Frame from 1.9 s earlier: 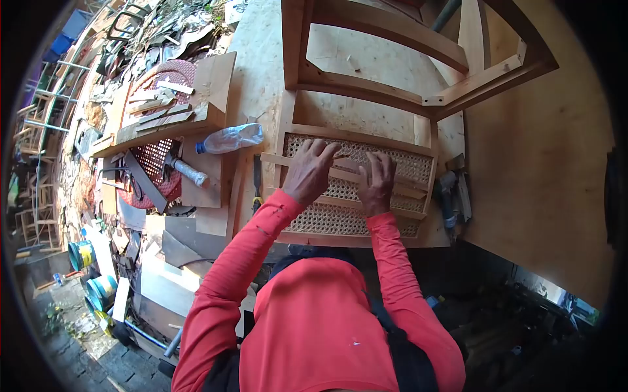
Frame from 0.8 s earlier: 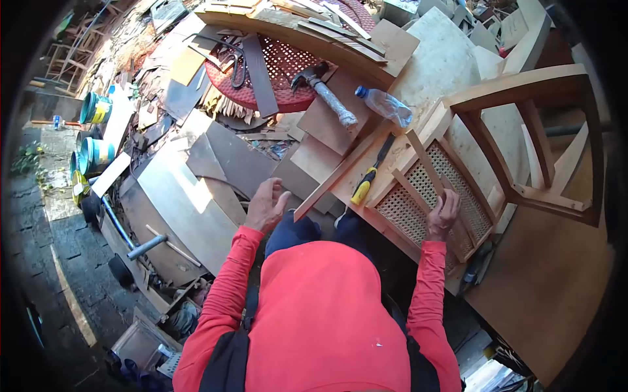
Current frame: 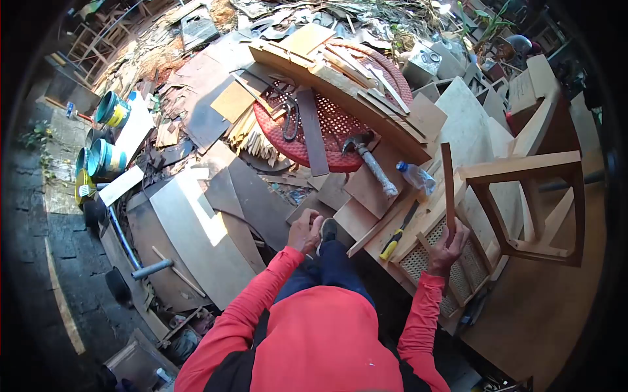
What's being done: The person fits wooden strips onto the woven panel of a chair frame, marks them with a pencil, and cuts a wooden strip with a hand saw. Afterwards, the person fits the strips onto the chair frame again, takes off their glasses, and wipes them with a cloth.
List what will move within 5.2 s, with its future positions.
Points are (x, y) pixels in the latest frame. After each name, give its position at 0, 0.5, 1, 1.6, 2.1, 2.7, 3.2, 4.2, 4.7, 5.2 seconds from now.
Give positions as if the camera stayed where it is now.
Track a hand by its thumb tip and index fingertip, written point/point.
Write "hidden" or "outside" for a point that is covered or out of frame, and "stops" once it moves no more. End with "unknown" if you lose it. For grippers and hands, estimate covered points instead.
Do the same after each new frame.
long thin wooden strip: (450, 216) (439, 152) (415, 126) (413, 120) (412, 124) (408, 120) (404, 110) (341, 76) (340, 77) (335, 79)
hand saw with rebar frame: (275, 106) (269, 103) (243, 90) (242, 144) (230, 153) (283, 183) (244, 152) (232, 81) (256, 74) (278, 51)
left hand: (321, 218)/(317, 216) (296, 133)/(284, 114) (254, 112)/(251, 123) (240, 175)/(250, 183) (234, 185)/(243, 192) (288, 178)/(291, 186) (252, 180)/(259, 185) (237, 121)/(232, 117) (256, 116)/(251, 109) (278, 81)/(272, 73)
right hand: (447, 227)/(454, 220) (434, 150)/(437, 135) (392, 121)/(401, 104) (391, 126)/(403, 112) (389, 128)/(402, 113) (390, 127)/(403, 113) (394, 98)/(392, 80) (337, 75)/(323, 64) (336, 79)/(323, 65) (330, 78)/(316, 65)

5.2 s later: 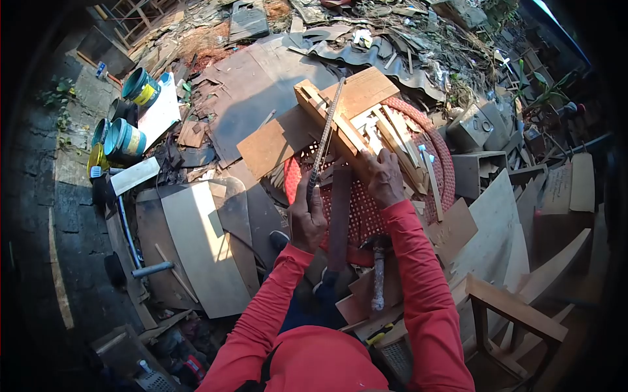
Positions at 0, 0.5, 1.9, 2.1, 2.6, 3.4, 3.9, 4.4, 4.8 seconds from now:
long thin wooden strip: (381, 176) (377, 170) (379, 162) (375, 156) (373, 155) (375, 160) stops
hand saw with rebar frame: (323, 145) (330, 133) (337, 130) (335, 125) (338, 126) (337, 128) (333, 127) (333, 121) (335, 125)
left hand: (314, 188)/(309, 171) (323, 176)/(316, 159) (331, 174)/(325, 159) (328, 175)/(320, 158) (332, 173)/(323, 156) (330, 171)/(321, 154) (323, 166)/(317, 153) (327, 161)/(320, 148) (330, 166)/(323, 152)
right hand: (376, 172)/(364, 151) (371, 169)/(362, 147) (343, 149)/(342, 121) stops

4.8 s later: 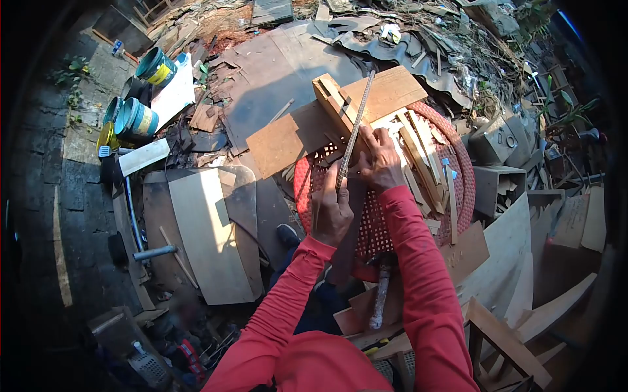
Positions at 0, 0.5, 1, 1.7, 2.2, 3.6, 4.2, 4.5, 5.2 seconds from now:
hand saw with rebar frame: (354, 133) (356, 136) (353, 159) (359, 138) (356, 139) (353, 133) (357, 133) (351, 145) (354, 135)
left hand: (343, 180)/(337, 162) (344, 185)/(337, 165) (340, 212)/(335, 191) (346, 187)/(342, 167) (345, 189)/(340, 169) (339, 187)/(334, 171) (342, 187)/(336, 168) (338, 197)/(332, 178) (343, 181)/(339, 165)
right hand: (365, 156)/(363, 127) (365, 156)/(364, 127) (364, 157)/(364, 126) (365, 158)/(374, 131) (366, 160)/(362, 129) (366, 158)/(363, 129) (365, 156)/(363, 126) (364, 157)/(362, 126) (364, 155)/(373, 135)

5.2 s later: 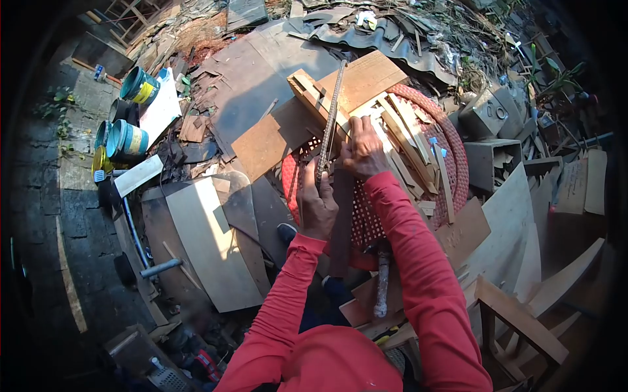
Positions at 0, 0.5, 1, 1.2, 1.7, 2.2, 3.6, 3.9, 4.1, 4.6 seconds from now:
hand saw with rebar frame: (330, 125) (328, 149) (332, 122) (334, 120) (333, 143) (330, 114) (333, 96) (326, 156) (334, 94) (333, 96)
left hand: (325, 173)/(319, 158) (321, 204)/(314, 185) (327, 181)/(320, 164) (331, 167)/(323, 151) (326, 194)/(317, 177) (328, 169)/(320, 154) (329, 140)/(323, 125) (322, 203)/(315, 187) (328, 140)/(321, 124) (327, 143)/(321, 129)
right hand: (346, 145)/(351, 123) (347, 149)/(343, 128) (345, 150)/(345, 126) (350, 156)/(348, 126) stops

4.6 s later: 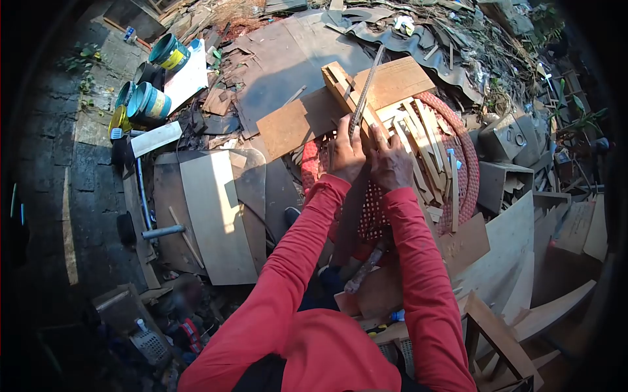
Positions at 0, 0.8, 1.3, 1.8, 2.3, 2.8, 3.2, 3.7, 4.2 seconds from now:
long thin wooden strip: (397, 171) (399, 170) (412, 185) (422, 285) (425, 382) (432, 363) stops
hand saw with rebar frame: (365, 92) (342, 138) (319, 169) (334, 169) (330, 183) stops
left hand: (353, 134)/(349, 120) (327, 197)/(323, 179) (323, 211)/(314, 191) (338, 214)/(342, 198) (328, 301)/(339, 297) (392, 348)/(401, 349) (430, 351)/(437, 351) stops
right hand: (373, 153)/(375, 126) (373, 154)/(377, 126) (400, 167)/(398, 150) (417, 270)/(430, 261) (423, 373)/(429, 369) (431, 358)/(437, 353) (435, 357)/(438, 356) (436, 369)/(445, 373) (429, 372)/(437, 379)

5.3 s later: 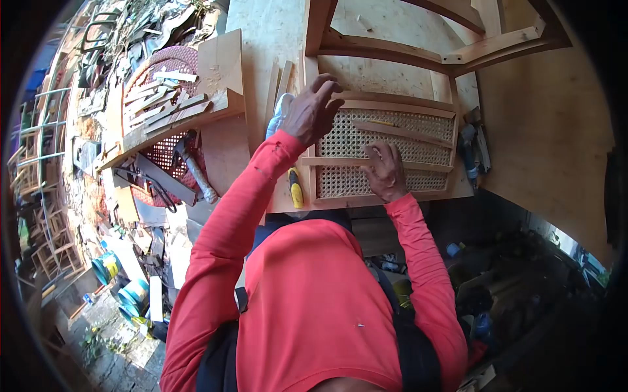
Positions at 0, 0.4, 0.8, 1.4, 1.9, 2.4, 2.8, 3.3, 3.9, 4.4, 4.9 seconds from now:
long thin wooden strip: (376, 163) (377, 153) (312, 144) (160, 120) (155, 125) (189, 111) (193, 101) (213, 106) (212, 101) (220, 101) (210, 101)
hand saw with rebar frame: (147, 186) (147, 186) (136, 189) (116, 219) (112, 209) (104, 186) (113, 179) (116, 164) (123, 158) (133, 146) (135, 144)
left hand: (338, 105)/(336, 94) (175, 204)/(169, 201) (170, 197)/(156, 196) (134, 233)/(140, 234) (132, 237)/(139, 238) (125, 225)/(131, 221) (131, 215)/(138, 213) (132, 206)/(136, 199) (139, 190)/(131, 185) (151, 176)/(145, 171) (157, 171)/(148, 168)
right hand: (370, 163)/(369, 147) (356, 162)/(347, 146) (274, 174)/(254, 153) (129, 139)/(116, 142) (122, 144)/(113, 148) (152, 135)/(140, 133) (147, 122)/(132, 122) (168, 127)/(151, 125) (167, 123)/(156, 121) (170, 126)/(151, 123) (164, 129)/(147, 127)

